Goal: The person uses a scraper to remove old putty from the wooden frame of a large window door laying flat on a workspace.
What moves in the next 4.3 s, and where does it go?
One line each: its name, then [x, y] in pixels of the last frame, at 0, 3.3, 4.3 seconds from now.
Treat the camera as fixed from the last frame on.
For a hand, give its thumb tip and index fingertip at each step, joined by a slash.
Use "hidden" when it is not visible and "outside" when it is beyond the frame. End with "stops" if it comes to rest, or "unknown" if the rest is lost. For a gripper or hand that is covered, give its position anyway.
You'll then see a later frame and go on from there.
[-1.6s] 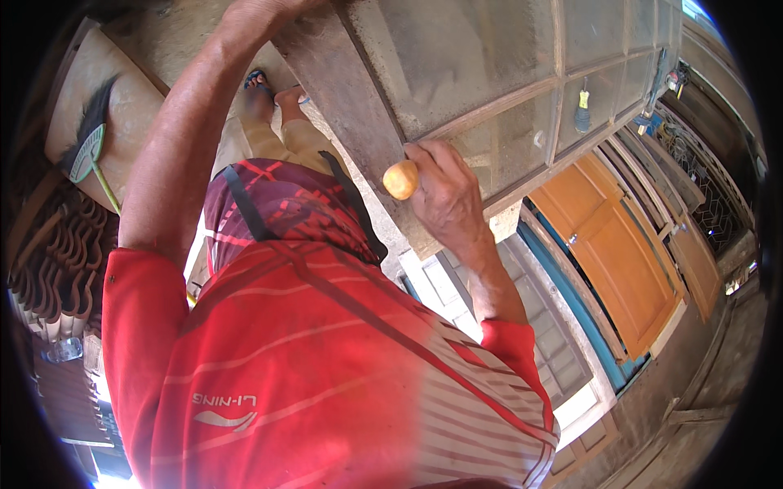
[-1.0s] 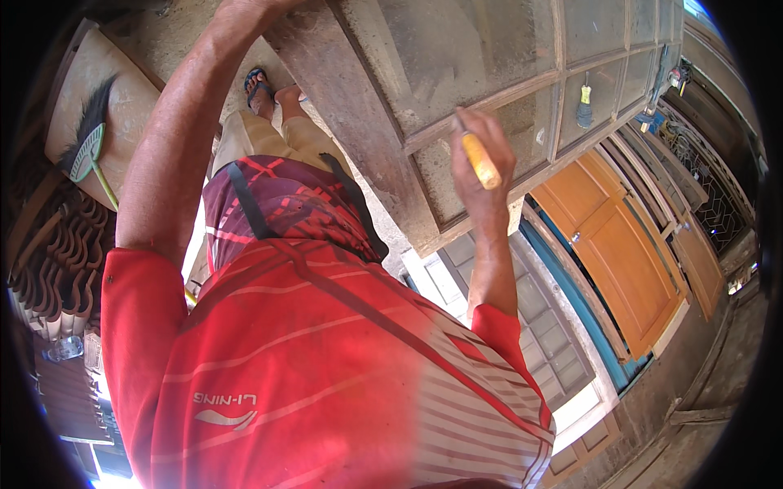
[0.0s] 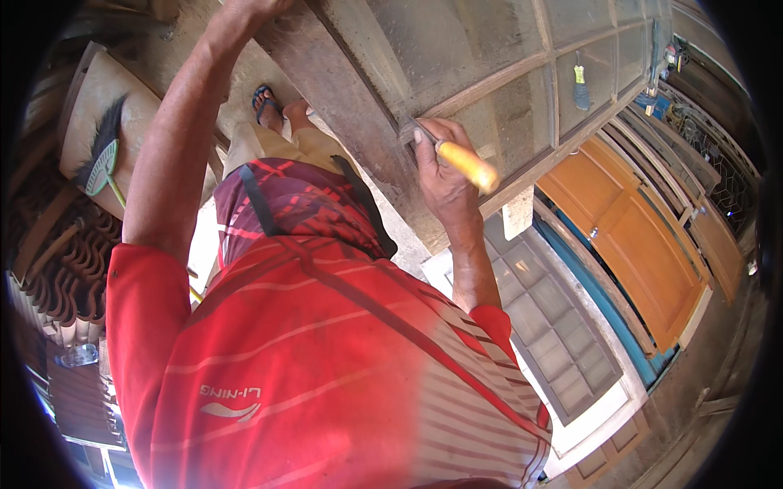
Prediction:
putty scraper with yellow wooden handle: [449, 152] [412, 185] [342, 111]
left hand: outside [417, 187]/[411, 186] [347, 134]/[352, 129]
right hand: [417, 143]/[417, 124] [564, 465]/[570, 463] [356, 133]/[358, 99]

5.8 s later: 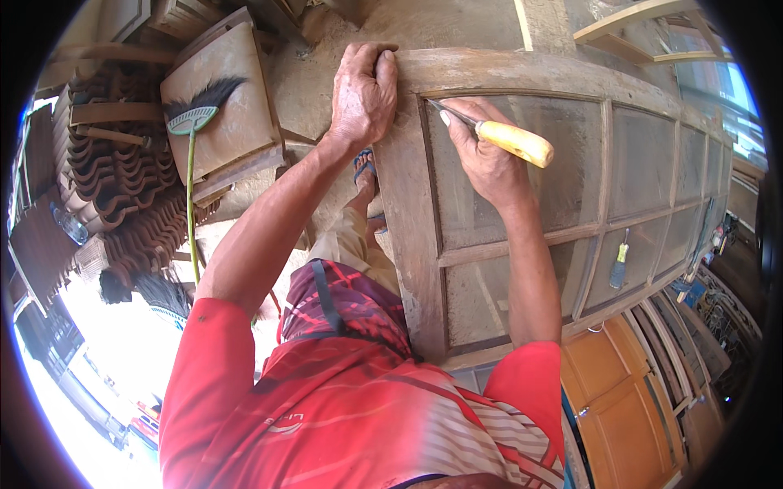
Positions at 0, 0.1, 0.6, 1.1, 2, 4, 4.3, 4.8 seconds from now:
putty scraper with yellow wooden handle: [489, 131] [481, 128] [476, 126] [477, 128] [465, 273] [497, 250] [508, 232] [493, 172]
left hand: [386, 54]/[388, 47] [387, 54]/[390, 48] [389, 55]/[393, 48] [389, 55]/[394, 49] [388, 37]/[386, 35] [405, 127]/[374, 100] [402, 129]/[372, 102] [401, 135]/[373, 107]
right hand: [448, 118]/[449, 109] [444, 113]/[442, 102] [447, 118]/[433, 99] [448, 120]/[433, 103] [461, 247]/[451, 239] [504, 228]/[508, 204] [514, 221]/[506, 203] [496, 175]/[495, 165]

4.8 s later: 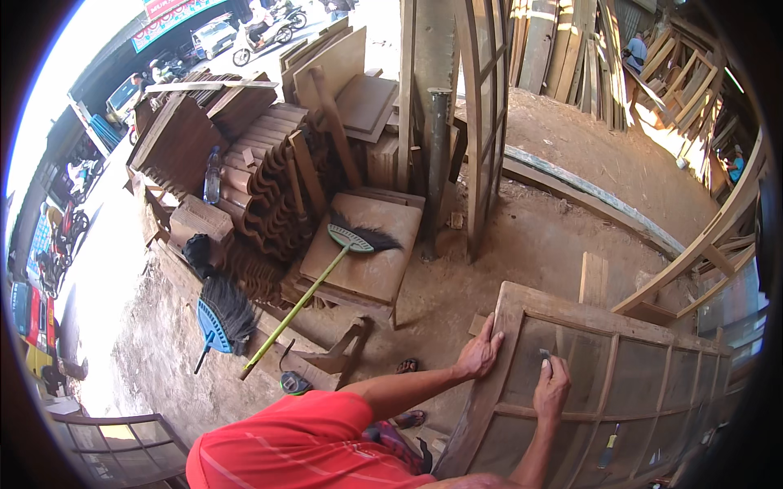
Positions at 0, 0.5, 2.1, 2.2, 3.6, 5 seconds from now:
putty scraper with yellow wooden handle: [546, 362] [547, 334] [556, 405] [556, 410] [552, 426] [544, 437]
right hand: [547, 363]/[547, 359] [546, 336]/[548, 334] [517, 386]/[516, 386] [514, 395]/[513, 394] [509, 410]/[509, 408] [507, 418]/[505, 409]

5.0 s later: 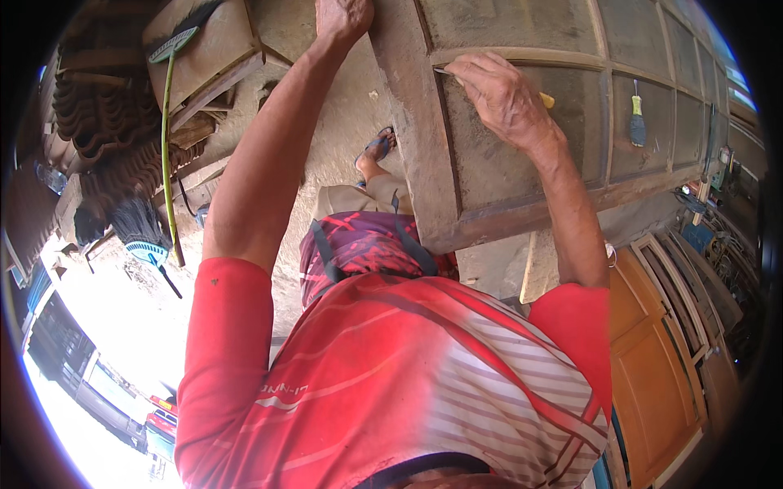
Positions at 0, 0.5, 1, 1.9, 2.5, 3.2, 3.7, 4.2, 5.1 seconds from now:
putty scraper with yellow wooden handle: [543, 99] [549, 196] [555, 202] [446, 59] [551, 167] [455, 78] [446, 96] [456, 220] [295, 338]
left hand: outside [312, 164]/[309, 151] [317, 246]/[316, 234] [338, 271]/[339, 266] [344, 281]/[344, 274] [360, 303]/[357, 296] [366, 302]/[365, 297] [343, 287]/[343, 283] [250, 328]/[253, 317]
right hand: [467, 82]/[455, 68] [484, 182]/[471, 168] [480, 186]/[477, 179] [456, 66]/[451, 56] [471, 159]/[473, 156] [467, 93]/[464, 82] [474, 104]/[471, 100] [466, 233]/[461, 216] [261, 336]/[264, 331]

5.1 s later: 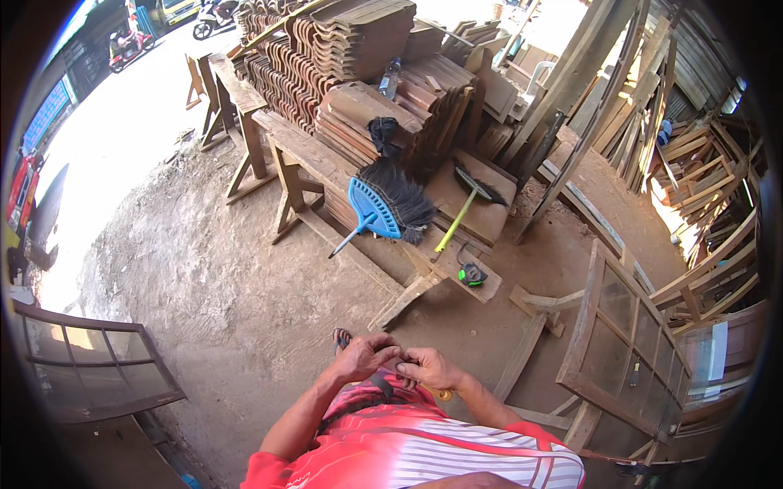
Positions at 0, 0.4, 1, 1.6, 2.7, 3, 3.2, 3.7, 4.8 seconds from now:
putty scraper with yellow wooden handle: [438, 390] [295, 279] [186, 205] [173, 130] [153, 85] [158, 78] [162, 76] [169, 81] [131, 169]
left hand: [392, 352]/[392, 350] [260, 280]/[266, 290] [168, 221]/[175, 224] [158, 145]/[160, 151] [144, 92]/[145, 94] [150, 85]/[152, 88] [155, 82]/[156, 85] [162, 84]/[163, 87] [148, 150]/[146, 156]
right hand: [399, 365]/[394, 367] [299, 279]/[297, 276] [185, 191]/[187, 196] [166, 126]/[169, 127] [149, 83]/[152, 83] [153, 75]/[156, 75] [157, 72]/[159, 73] [165, 78]/[167, 78] [130, 164]/[135, 164]

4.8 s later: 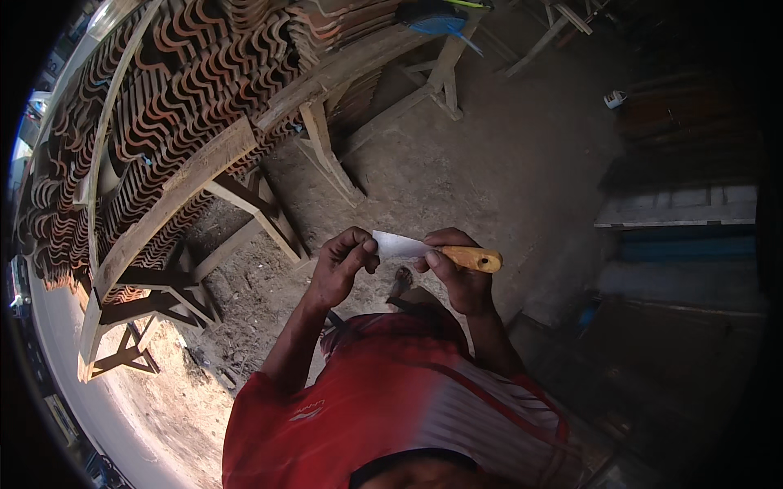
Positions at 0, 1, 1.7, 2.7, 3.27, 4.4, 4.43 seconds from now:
putty scraper with yellow wooden handle: [436, 252] [617, 136] [633, 75] outside outside [552, 3] [551, 2]
left hand: [370, 243]/[374, 252] [653, 41]/[663, 67] [596, 20]/[596, 38] outside stops
right hand: [431, 253]/[427, 241] [633, 136]/[627, 135] [634, 72]/[629, 68] outside outside [545, 1]/outside [545, 1]/outside

